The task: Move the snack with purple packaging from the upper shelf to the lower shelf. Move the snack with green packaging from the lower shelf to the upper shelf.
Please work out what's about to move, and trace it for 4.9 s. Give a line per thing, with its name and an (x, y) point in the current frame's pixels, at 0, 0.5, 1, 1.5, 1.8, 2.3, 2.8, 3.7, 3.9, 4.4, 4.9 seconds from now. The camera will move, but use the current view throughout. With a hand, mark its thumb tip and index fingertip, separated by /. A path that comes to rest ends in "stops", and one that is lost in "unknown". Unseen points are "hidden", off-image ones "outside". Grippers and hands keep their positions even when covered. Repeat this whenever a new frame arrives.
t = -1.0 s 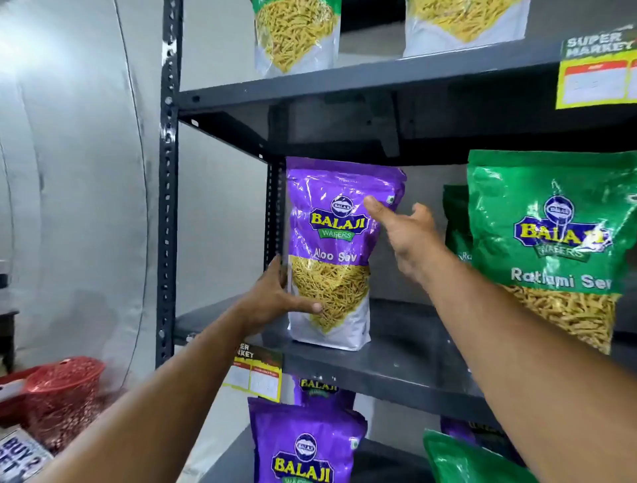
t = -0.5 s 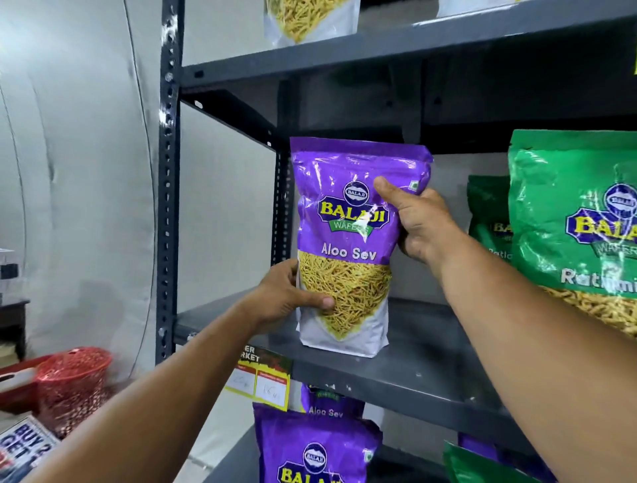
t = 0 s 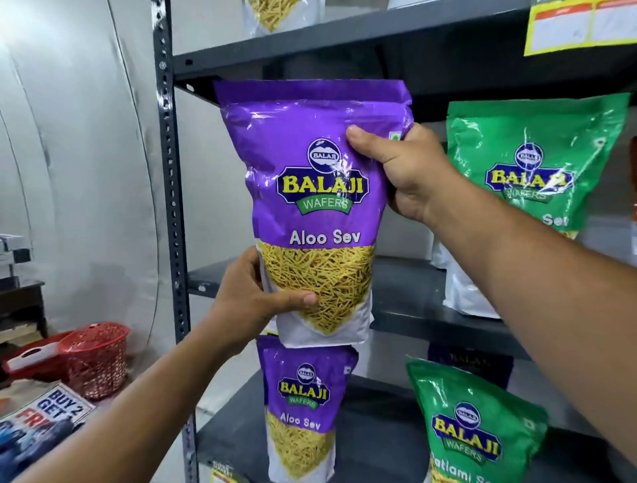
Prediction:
purple Balaji Aloo Sev pouch: (318, 219) (323, 369) (358, 474) (371, 437) stops
green Balaji Ratlami Sev pouch: (470, 446) (470, 446) (470, 446) (470, 446) (470, 446) (470, 446) (477, 449) outside outside (420, 306) (340, 205)
left hand: (316, 309)/(300, 260) outside/(298, 423) outside outside/(340, 465) outside/(336, 477) outside outside outside outside outside/(394, 412) (348, 302)/(312, 261)
right hand: (341, 141)/(347, 130) (367, 289)/(366, 271) (404, 370)/(387, 373) (406, 365)/(404, 368) (407, 365)/(395, 343) (494, 407)/(527, 365) (513, 416)/(507, 414) (593, 459)/(586, 465) (593, 458)/(579, 463) (503, 220)/(490, 222) (387, 137)/(376, 150)

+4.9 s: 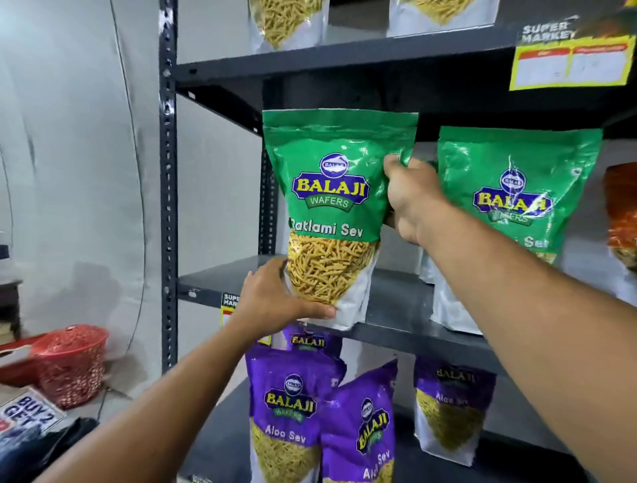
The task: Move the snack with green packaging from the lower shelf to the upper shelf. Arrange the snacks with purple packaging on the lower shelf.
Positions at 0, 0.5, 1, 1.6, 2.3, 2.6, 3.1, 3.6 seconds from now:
purple Balaji Aloo Sev pouch: (362, 438) (362, 438) (362, 438) (362, 438) (425, 463) (471, 475) (477, 478) (477, 475)
green Balaji Ratlami Sev pouch: (333, 217) (308, 219) (305, 229) stops
left hand: (339, 311)/(304, 270) (310, 288)/(296, 261) (282, 330)/(249, 289) outside/(323, 478) (378, 468)/(398, 481) (420, 472)/outside (460, 424)/(453, 413) (453, 414)/(445, 403)
right hand: (381, 156)/(370, 166) (345, 170)/(336, 181) (354, 241)/(355, 221) (398, 433)/(388, 423) outside/(452, 482) outside outside outside

